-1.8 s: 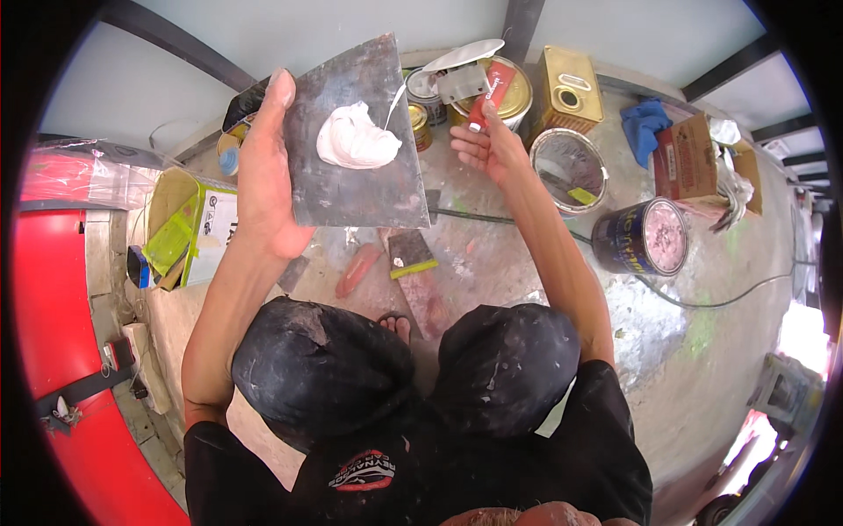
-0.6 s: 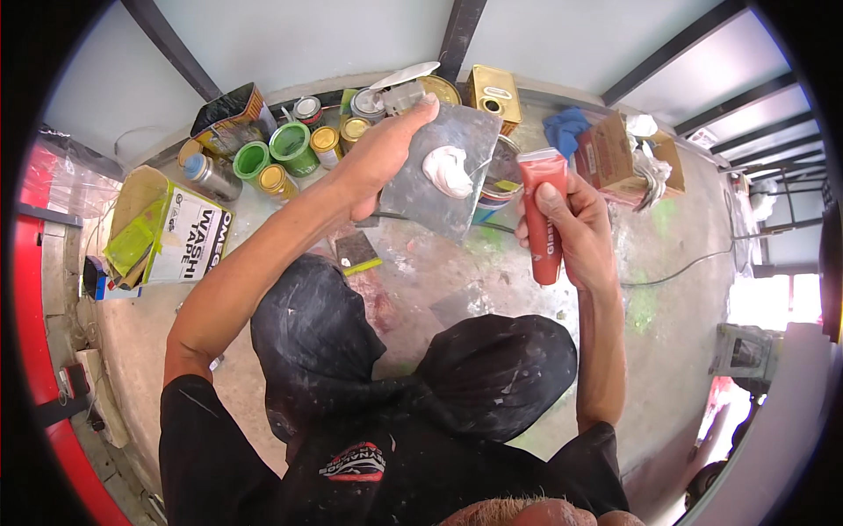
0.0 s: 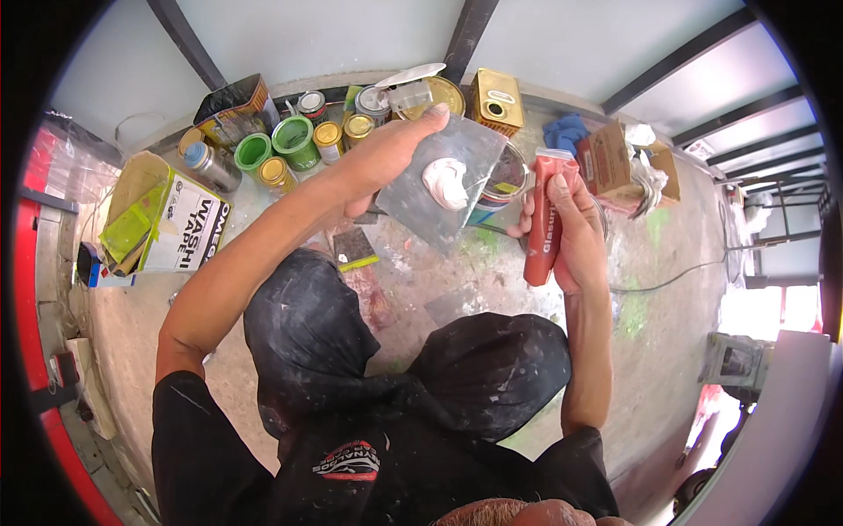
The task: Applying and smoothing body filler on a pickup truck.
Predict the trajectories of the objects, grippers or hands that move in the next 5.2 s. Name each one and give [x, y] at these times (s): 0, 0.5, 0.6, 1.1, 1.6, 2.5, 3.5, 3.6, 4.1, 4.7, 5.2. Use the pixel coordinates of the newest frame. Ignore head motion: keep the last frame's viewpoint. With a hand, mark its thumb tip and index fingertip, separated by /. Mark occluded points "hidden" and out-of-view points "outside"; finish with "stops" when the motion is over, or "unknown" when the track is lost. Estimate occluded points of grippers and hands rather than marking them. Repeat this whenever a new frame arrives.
dark metal mixing plate with filler: [441, 181] [440, 180] [440, 180] [443, 186] [438, 191] [439, 209] [348, 78] [350, 80] [354, 97] [342, 122] [329, 96]
red hardener tube: [548, 216] [531, 235] [531, 235] [557, 229] [523, 228] [523, 233] [507, 201] [494, 186] [469, 145] [444, 106] [444, 106]
left hand: [449, 109]/[458, 143] [443, 106]/[456, 140] [444, 109]/[456, 142] [446, 120]/[446, 141] [443, 126]/[445, 153] [460, 138]/[454, 164] [284, 40]/[324, 36] [280, 40]/[317, 36] [282, 38]/[332, 35] [280, 47]/[311, 45] [314, 66]/[332, 75]
right hand: [557, 176]/[532, 172] [552, 179]/[519, 185] [543, 184]/[525, 188] [562, 194]/[539, 178] [521, 194]/[504, 199] [506, 198]/[498, 212] [513, 167]/[499, 164] [497, 152]/[485, 151] [452, 88]/[457, 86] [442, 272]/[446, 258] [445, 346]/[451, 341]

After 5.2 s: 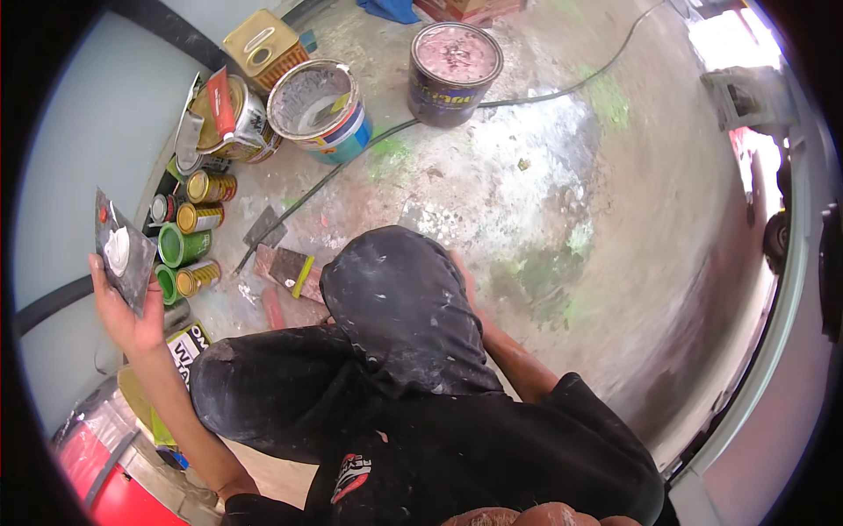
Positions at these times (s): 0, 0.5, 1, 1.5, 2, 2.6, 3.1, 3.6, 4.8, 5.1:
dark metal mixing plate with filler: [124, 252] [148, 227] [157, 210] [162, 202] [143, 237] hidden hidden hidden hidden hidden
shiny metal spreader: [393, 247] [404, 241] [400, 239] [478, 143] [259, 204] outside hidden hidden hidden hidden
left hand: [96, 259]/[109, 243] [91, 237]/[109, 209] [98, 223]/[118, 196] [104, 213]/[128, 185] [90, 244]/[115, 201] unknown
right hand: [431, 275]/[434, 263] [420, 243]/[429, 206] [423, 234]/[434, 216] [534, 133]/[523, 137] [302, 222]/[324, 217] [581, 489]/[549, 488] outside unknown

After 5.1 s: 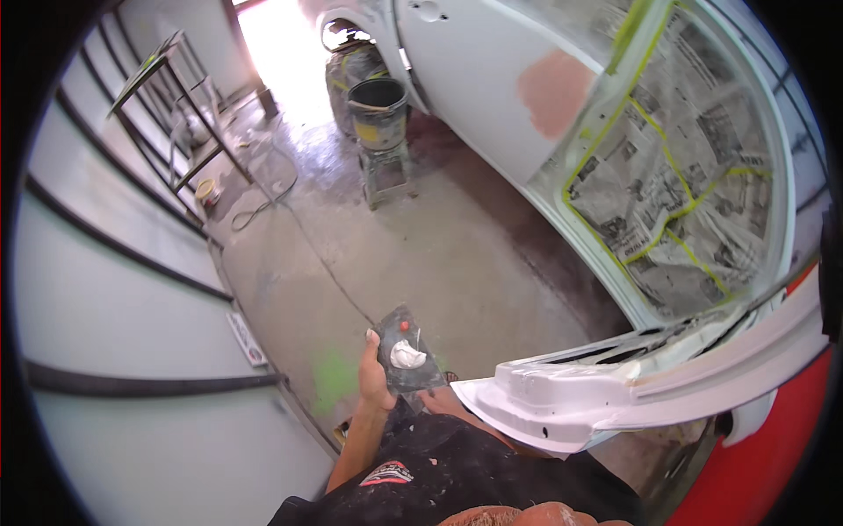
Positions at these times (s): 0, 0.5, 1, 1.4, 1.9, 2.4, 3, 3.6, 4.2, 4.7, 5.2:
dark metal mixing plate with filler: [407, 352] [380, 275] [404, 225] [421, 154] [452, 118] [464, 112] [480, 116] [480, 105] [470, 75] [454, 97] [436, 108]
shiny metal spreader: hidden [466, 296] [509, 257] [601, 136] [615, 103] [614, 101] [596, 113] [494, 188] [475, 121] [456, 144] [425, 92]
left hand: [368, 330]/[397, 325] [358, 240]/[384, 249] [388, 193]/[408, 204] [406, 130]/[425, 140] [451, 97]/[461, 112] [465, 93]/[473, 108] [481, 96]/[489, 112] [476, 82]/[490, 102] [461, 62]/[476, 75] [438, 104]/[462, 97] [438, 95]/[449, 108]
right hand: [416, 387]/[421, 394] [451, 309]/[452, 311] [510, 264]/[503, 264] [592, 136]/[599, 141] [605, 102]/[615, 109] [603, 98]/[613, 106] [587, 111]/[600, 117] [500, 191]/[502, 195] [482, 121]/[487, 126] [465, 138]/[468, 139] [423, 106]/[421, 82]

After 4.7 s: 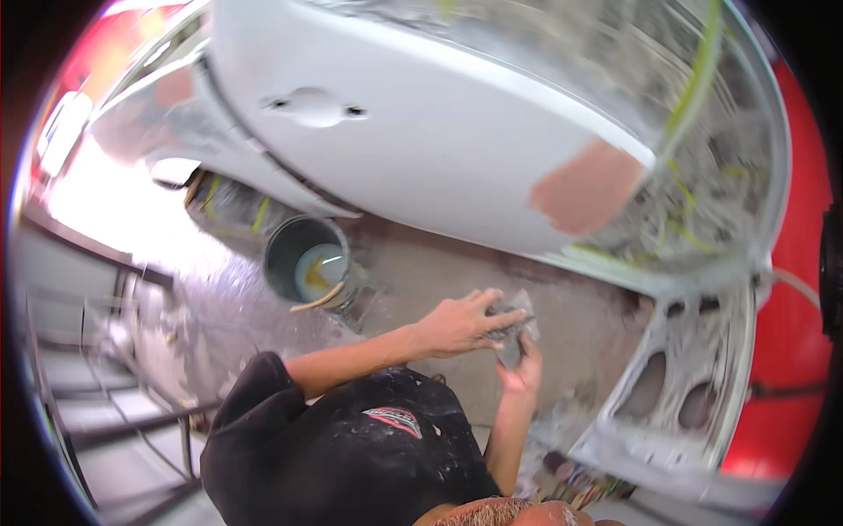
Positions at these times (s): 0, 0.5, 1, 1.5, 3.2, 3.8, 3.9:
dark metal mixing plate with filler: [507, 316] [479, 328] [493, 340] [483, 306] [479, 334] stops
shiny metal spreader: [516, 342] [498, 366] [516, 367] [570, 361] [548, 374] [583, 352] [584, 362]
left hand: [497, 341]/[521, 312] [467, 306]/[489, 311] [496, 318]/[510, 317] [471, 300]/[483, 292] [469, 308]/[493, 311] [483, 331]/[493, 328] [478, 312]/[487, 320]
right hand: [525, 331]/[516, 316] [505, 381]/[482, 358] [531, 393]/[509, 365] [563, 374]/[568, 353] [549, 392]/[542, 371] [578, 377]/[585, 354] [577, 381]/[590, 355]

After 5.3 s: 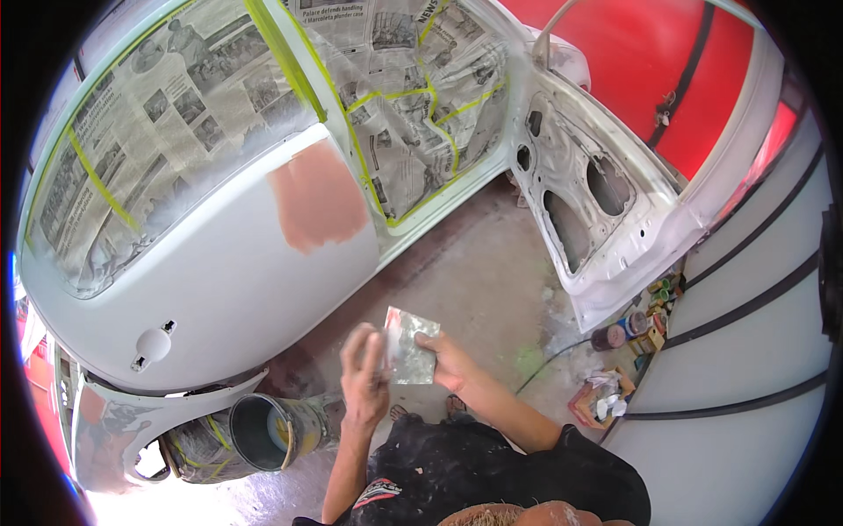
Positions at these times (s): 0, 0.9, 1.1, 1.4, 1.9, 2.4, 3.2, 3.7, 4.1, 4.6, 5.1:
dark metal mixing plate with filler: [378, 355] [366, 360] [371, 348] [366, 353] [405, 352] [368, 335] [363, 350] [411, 354] [377, 341] [360, 346] [359, 339]
shiny metal spreader: [412, 346] [441, 325] [402, 359] [397, 369] [425, 335] [379, 370] [397, 359] [426, 340] [411, 317] [416, 315] [386, 364]
left hand: [386, 360]/[378, 330] [341, 348]/[359, 339] [351, 340]/[369, 333] [347, 343]/[367, 333] [411, 369]/[417, 332] [354, 335]/[374, 329] [342, 339]/[363, 330] [426, 371]/[420, 333] [349, 329]/[379, 325] [336, 332]/[360, 325] [343, 336]/[365, 333]
right hand: [418, 335]/[408, 325] [455, 340]/[422, 327] [432, 361]/[392, 355] [422, 377]/[385, 375] [423, 332]/[413, 323] [403, 377]/[369, 376] [421, 376]/[387, 373] [427, 335]/[410, 325] [424, 335]/[409, 310] [443, 336]/[405, 323] [416, 368]/[372, 371]

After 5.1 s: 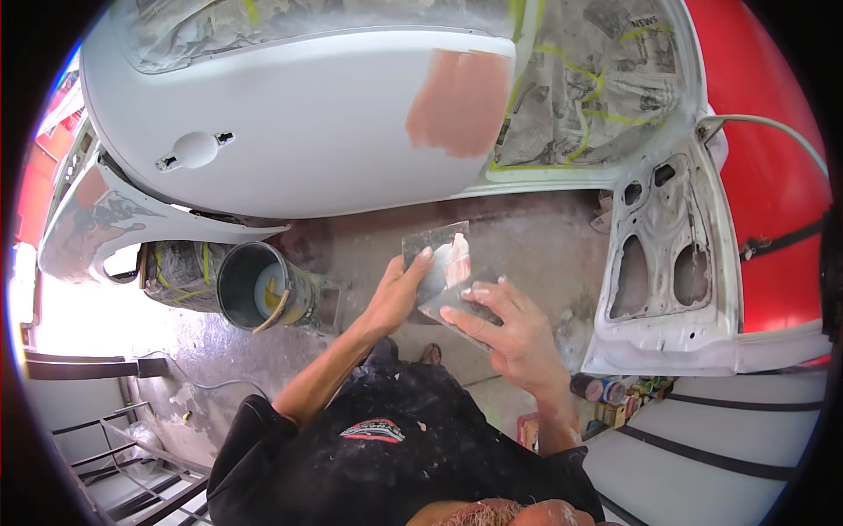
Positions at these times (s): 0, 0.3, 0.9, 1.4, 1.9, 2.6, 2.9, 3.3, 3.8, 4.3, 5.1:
dark metal mixing plate with filler: [439, 263] [436, 266] [485, 316] [450, 286] [452, 285] [423, 291] [473, 299] [436, 288] [439, 279] [450, 277] [478, 297]
shiny metal spreader: [464, 308] [450, 322] [488, 294] [445, 330] [494, 314] [508, 300] [491, 299] [517, 270] [538, 285] [488, 309] [490, 292]
left hand: [429, 251]/[444, 260] [414, 253]/[447, 259] [478, 332]/[500, 302] [430, 277]/[461, 282] [446, 276]/[461, 273] [403, 265]/[434, 263] [481, 320]/[501, 284] [438, 281]/[433, 270] [419, 252]/[444, 255] [440, 255]/[459, 263] [482, 305]/[493, 267]
right hand: [486, 328]/[449, 307] [474, 348]/[437, 333] [498, 300]/[485, 284] [465, 351]/[443, 335] [518, 338]/[495, 317] [517, 327]/[496, 307] [501, 294]/[491, 277] [525, 290]/[524, 260] [546, 311]/[528, 283] [500, 336]/[470, 317] [502, 287]/[493, 267]

